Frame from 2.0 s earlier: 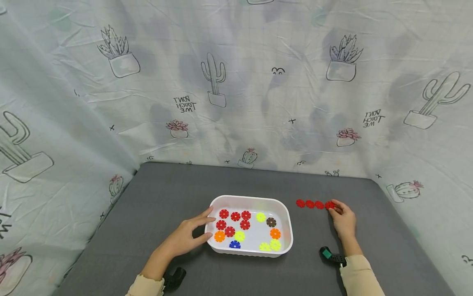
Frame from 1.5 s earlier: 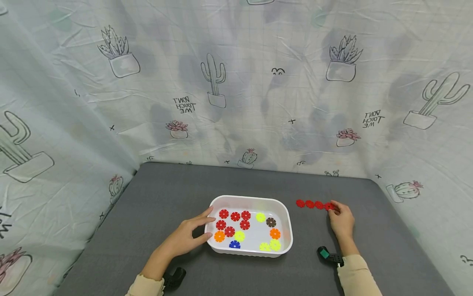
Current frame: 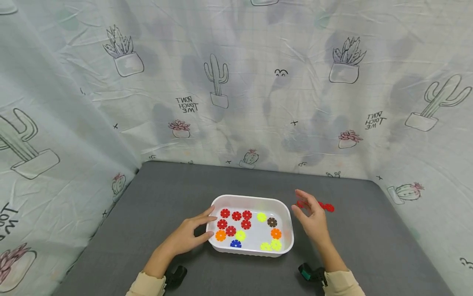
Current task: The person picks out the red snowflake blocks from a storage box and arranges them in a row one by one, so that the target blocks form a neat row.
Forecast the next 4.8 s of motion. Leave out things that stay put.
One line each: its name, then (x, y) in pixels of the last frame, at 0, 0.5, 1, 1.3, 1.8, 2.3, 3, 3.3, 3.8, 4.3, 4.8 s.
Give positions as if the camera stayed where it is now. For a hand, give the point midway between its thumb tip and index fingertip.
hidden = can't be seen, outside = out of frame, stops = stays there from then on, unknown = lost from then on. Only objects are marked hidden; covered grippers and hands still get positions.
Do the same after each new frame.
right hand: (294, 201) (259, 205) (247, 203) (245, 210) (244, 219) (243, 225) (242, 228) (242, 227) (241, 226) (240, 223) (243, 220)

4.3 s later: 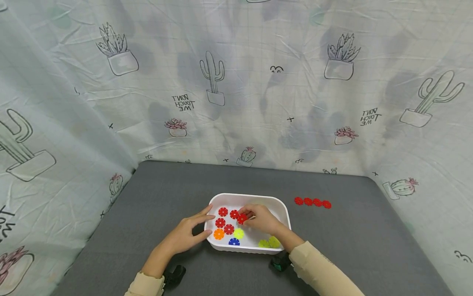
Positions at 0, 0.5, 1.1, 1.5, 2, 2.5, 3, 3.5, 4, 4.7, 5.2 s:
red snowflake block: (242, 219) (244, 216) (250, 207) (265, 206) (305, 196) (329, 200) (337, 205) stops
right hand: (238, 221) (240, 217) (247, 208) (264, 207) (304, 198) (328, 201) (338, 204) (336, 203) (339, 204) (341, 205) (336, 203)

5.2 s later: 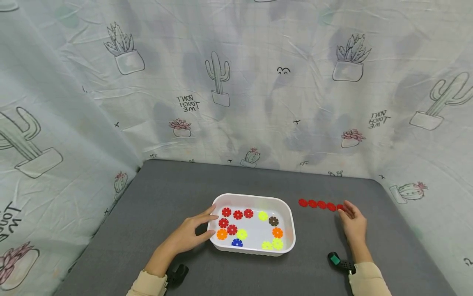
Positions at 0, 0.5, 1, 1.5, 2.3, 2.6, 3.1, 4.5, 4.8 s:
right hand: (342, 206) (319, 201) (281, 198) (251, 196) (248, 207) (248, 210) (246, 212) (242, 221) (242, 222)

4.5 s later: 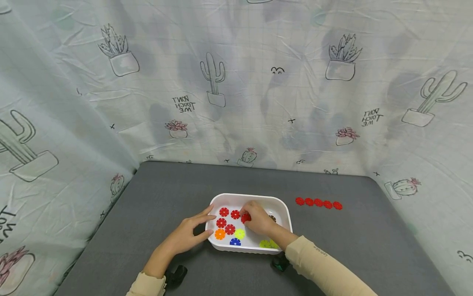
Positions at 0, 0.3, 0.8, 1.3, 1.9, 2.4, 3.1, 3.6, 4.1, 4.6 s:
red snowflake block: (246, 217) (246, 217) (241, 216) (243, 211) (255, 200) (280, 199) (304, 204) (302, 209) stops
right hand: (239, 221) (239, 222) (237, 220) (238, 212) (252, 201) (278, 200) (303, 205) stops

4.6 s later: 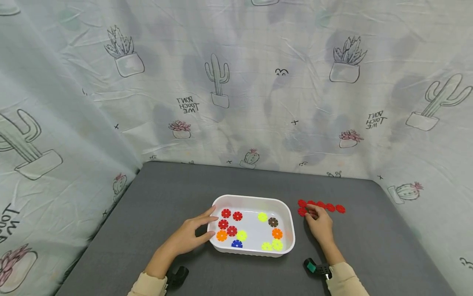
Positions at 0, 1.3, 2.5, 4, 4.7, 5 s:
right hand: (306, 211) (271, 203) (236, 208) (234, 221) (231, 218) (231, 215)

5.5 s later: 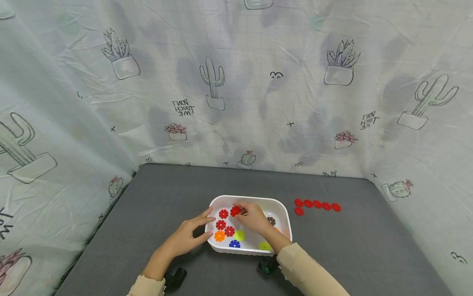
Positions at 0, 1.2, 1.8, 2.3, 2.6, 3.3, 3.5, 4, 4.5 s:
red snowflake block: (236, 211) (274, 208) (308, 207) (310, 213) (310, 215) (309, 216) (308, 216) hidden hidden
right hand: (231, 212) (273, 210) (307, 209) (310, 213) (310, 214) (313, 216) (313, 214) (303, 207) (282, 208)

